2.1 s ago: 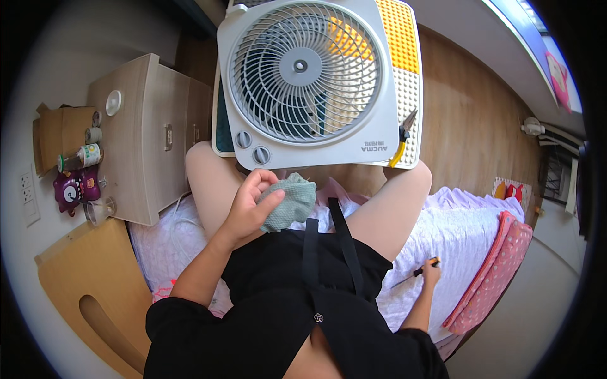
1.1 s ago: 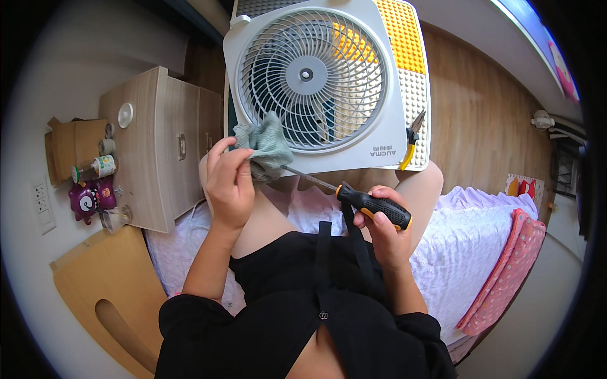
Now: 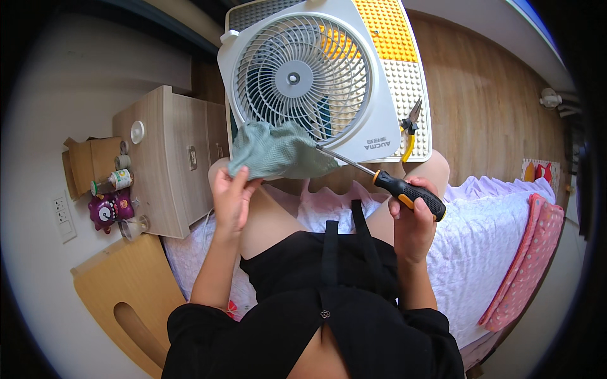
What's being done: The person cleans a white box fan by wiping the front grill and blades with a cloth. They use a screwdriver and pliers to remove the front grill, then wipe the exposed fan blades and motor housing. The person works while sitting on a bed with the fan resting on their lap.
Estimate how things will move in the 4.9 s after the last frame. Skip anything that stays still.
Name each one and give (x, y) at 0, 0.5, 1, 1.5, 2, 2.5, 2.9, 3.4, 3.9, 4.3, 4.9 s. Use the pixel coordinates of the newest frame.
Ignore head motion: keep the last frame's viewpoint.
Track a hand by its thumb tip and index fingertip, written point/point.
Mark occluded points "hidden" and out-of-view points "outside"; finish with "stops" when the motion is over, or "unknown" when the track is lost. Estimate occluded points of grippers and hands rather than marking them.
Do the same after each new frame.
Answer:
white box fan front housing with grill: (294, 80) (294, 80) (294, 80) (294, 80) (294, 80) (294, 80) (294, 80) (294, 80) (294, 80) (294, 80) (305, 86)
gray-green cloth: (276, 152) (273, 147) (299, 166) (306, 170) (306, 173) (308, 173) (315, 173) (330, 166) (326, 166) stops
black and orange screwdriver: (392, 185) (364, 195) (351, 204) (339, 204) (344, 210) (341, 207) (342, 205) (357, 206) (351, 212) (352, 205) (353, 201)
left hand: (244, 167)/(239, 163) (297, 162)/(295, 153) (289, 162)/(289, 155) (299, 162)/(296, 157) (299, 139)/(297, 132) (303, 144)/(303, 133) (313, 158)/(307, 152) (316, 166)/(320, 159) (305, 152)/(302, 134) (304, 156)/(304, 127) (304, 124)/(291, 88)
right hand: (419, 202)/(414, 177) (369, 217)/(377, 197) (353, 230)/(359, 206) (339, 232)/(339, 210) (340, 237)/(341, 219) (340, 233)/(342, 217) (340, 233)/(343, 216) (353, 235)/(364, 214) (344, 238)/(352, 221) (349, 230)/(356, 212) (359, 229)/(357, 210)

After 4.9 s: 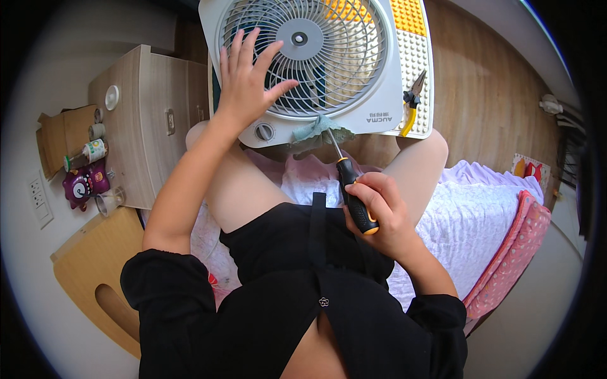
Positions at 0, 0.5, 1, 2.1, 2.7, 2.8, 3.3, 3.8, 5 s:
white box fan front housing with grill: (300, 43) (299, 42) (299, 44) (291, 39) (290, 35) (296, 35) (308, 39) (305, 35) (311, 39)
gray-green cloth: (318, 133) (315, 131) (322, 132) (321, 125) (290, 124) (277, 126) (268, 126) (268, 126) (286, 133)
black and orange screwdriver: (348, 176) (348, 178) (357, 164) (389, 92) (331, 126) (338, 129) (317, 135) (322, 127) (312, 137)
left hand: (295, 85)/(283, 44) (284, 118)/(286, 110) (298, 126)/(293, 108) (289, 113)/(289, 101) (276, 103)/(277, 91) (220, 76)/(219, 68) (217, 83)/(226, 85) (222, 84)/(223, 76) (253, 93)/(245, 83)
right hand: (352, 207)/(353, 187) (354, 209)/(352, 188) (356, 192)/(364, 165) (407, 81)/(402, 79) (345, 134)/(344, 120) (355, 138)/(352, 123) (324, 155)/(327, 135) (333, 138)/(336, 124) (314, 164)/(322, 137)

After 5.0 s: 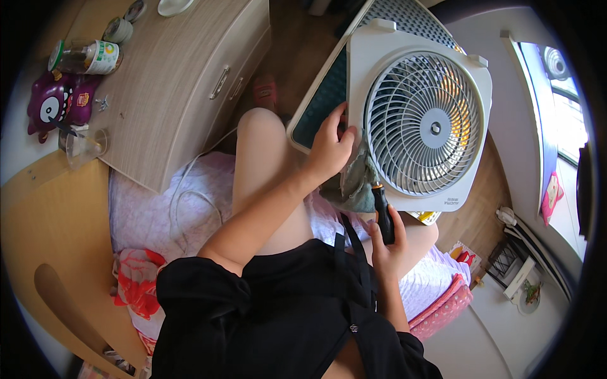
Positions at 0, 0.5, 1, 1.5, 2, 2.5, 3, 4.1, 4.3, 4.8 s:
white box fan front housing with grill: (430, 128) (435, 133) (453, 135) (454, 137) (462, 137) (466, 142) (454, 141) (456, 130) stops
gray-green cloth: (356, 182) (357, 176) (352, 148) (351, 144) (363, 114) (353, 152) (350, 147) (369, 128) (373, 128) (385, 124)
black and orange screwdriver: (380, 201) (371, 198) (367, 180) (364, 169) (355, 148) (366, 201) (369, 192) (371, 160) (373, 159) (389, 159)
left hand: (350, 127)/(344, 109) (352, 59)/(336, 37) (340, 123)/(337, 110) (367, 80)/(365, 67) (358, 85)/(360, 66) (382, 97)/(369, 64) (357, 94)/(356, 76) (355, 120)/(357, 95) (353, 135)/(353, 109) (336, 162)/(329, 159)
right hand: (373, 225)/(389, 206) (362, 223)/(377, 205) (352, 206)/(369, 189) (348, 194)/(368, 176) (333, 177)/(362, 154) (353, 227)/(377, 200) (359, 218)/(375, 189) (355, 188)/(375, 161) (360, 185)/(379, 158) (378, 189)/(392, 161)

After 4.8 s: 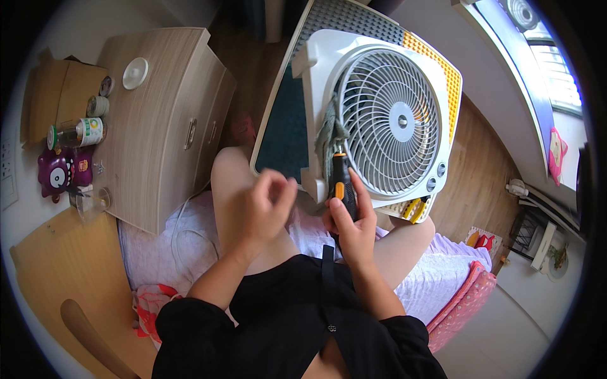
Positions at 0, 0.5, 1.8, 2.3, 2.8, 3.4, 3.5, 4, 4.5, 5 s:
white box fan front housing with grill: (396, 122) (396, 122) (385, 123) (389, 122) (389, 118) (390, 116) (390, 116) (387, 119) (381, 124) (379, 119)
gray-green cloth: (328, 138) (318, 158) (290, 147) (300, 144) (305, 152) (304, 173) (293, 174) (288, 155) (275, 160) (279, 162)
black and orange screwdriver: (340, 171) (336, 169) (343, 197) (322, 179) (325, 180) (334, 180) (340, 182) (343, 194) (326, 195) (324, 191)
left hand: (293, 185)/(287, 183) (306, 224)/(303, 209) (305, 61)/(311, 55) (291, 87)/(295, 76) (290, 121)/(288, 101) (303, 201)/(298, 185) (287, 204)/(287, 187) (321, 48)/(319, 50) (304, 55)/(310, 60) (294, 63)/(300, 60)
right hand: (332, 202)/(347, 171) (327, 200)/(342, 170) (341, 220)/(351, 191) (310, 203)/(329, 176) (317, 204)/(331, 179) (332, 206)/(340, 179) (339, 208)/(346, 181) (341, 220)/(351, 190) (326, 218)/(336, 188) (326, 217)/(338, 185)

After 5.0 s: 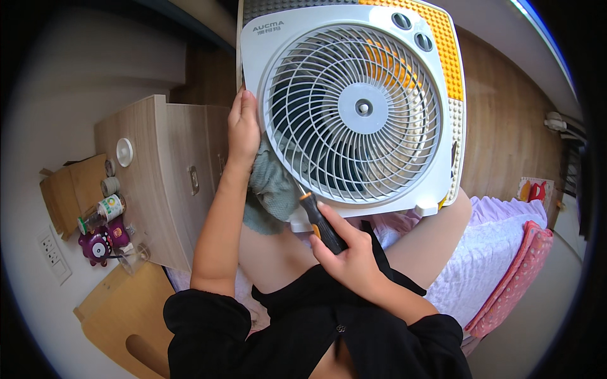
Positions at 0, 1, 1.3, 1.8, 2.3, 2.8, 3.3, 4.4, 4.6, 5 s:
white box fan front housing with grill: (359, 109) (355, 99) (352, 100) (355, 100) (358, 98) (345, 104) (345, 104) (345, 104) (345, 104) (362, 98)
gray-green cloth: (270, 188) (292, 183) (296, 182) (300, 177) (311, 184) (292, 185) (257, 200) (327, 253) (362, 270) (256, 136)
black and orange screwdriver: (313, 210) (315, 193) (323, 200) (325, 195) (394, 271) (465, 123) (447, 110) hidden hidden hidden
left hand: (242, 90)/(254, 79) (273, 169)/(262, 149) (244, 138)/(250, 126) (273, 162)/(250, 150) (275, 159)/(253, 148) (314, 192)/(282, 173) (299, 187)/(288, 176) (325, 277)/(329, 258) (248, 199)/(255, 198) (233, 159)/(273, 145)
right hand: (314, 241)/(322, 204) (311, 227)/(320, 191) (321, 231)/(327, 197) (324, 224)/(331, 191) (398, 298)/(403, 261) (462, 125)/(465, 123) (457, 109)/(462, 100) (334, 287)/(318, 276) (367, 263)/(365, 243) (248, 156)/(238, 127)

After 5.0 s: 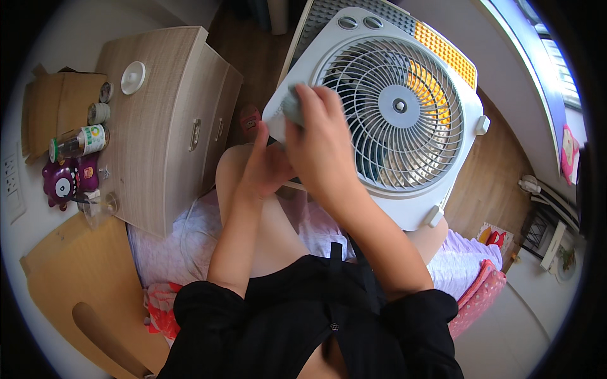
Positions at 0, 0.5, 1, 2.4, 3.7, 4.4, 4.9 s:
gray-green cloth: (293, 107) (342, 164) (383, 230) (351, 257) (323, 232) (327, 230) (325, 225)
left hand: (259, 123)/(299, 123) (259, 117)/(307, 126) (267, 121)/(297, 140) (335, 169)/(361, 178) (337, 168)/(348, 142) (334, 154)/(344, 158) (332, 146)/(343, 150)
right hand: (295, 121)/(298, 89) (337, 202)/(333, 177) (414, 234)/(404, 230) (356, 267)/(350, 239) (341, 225)/(336, 191) (346, 220)/(344, 190) (346, 214)/(340, 191)

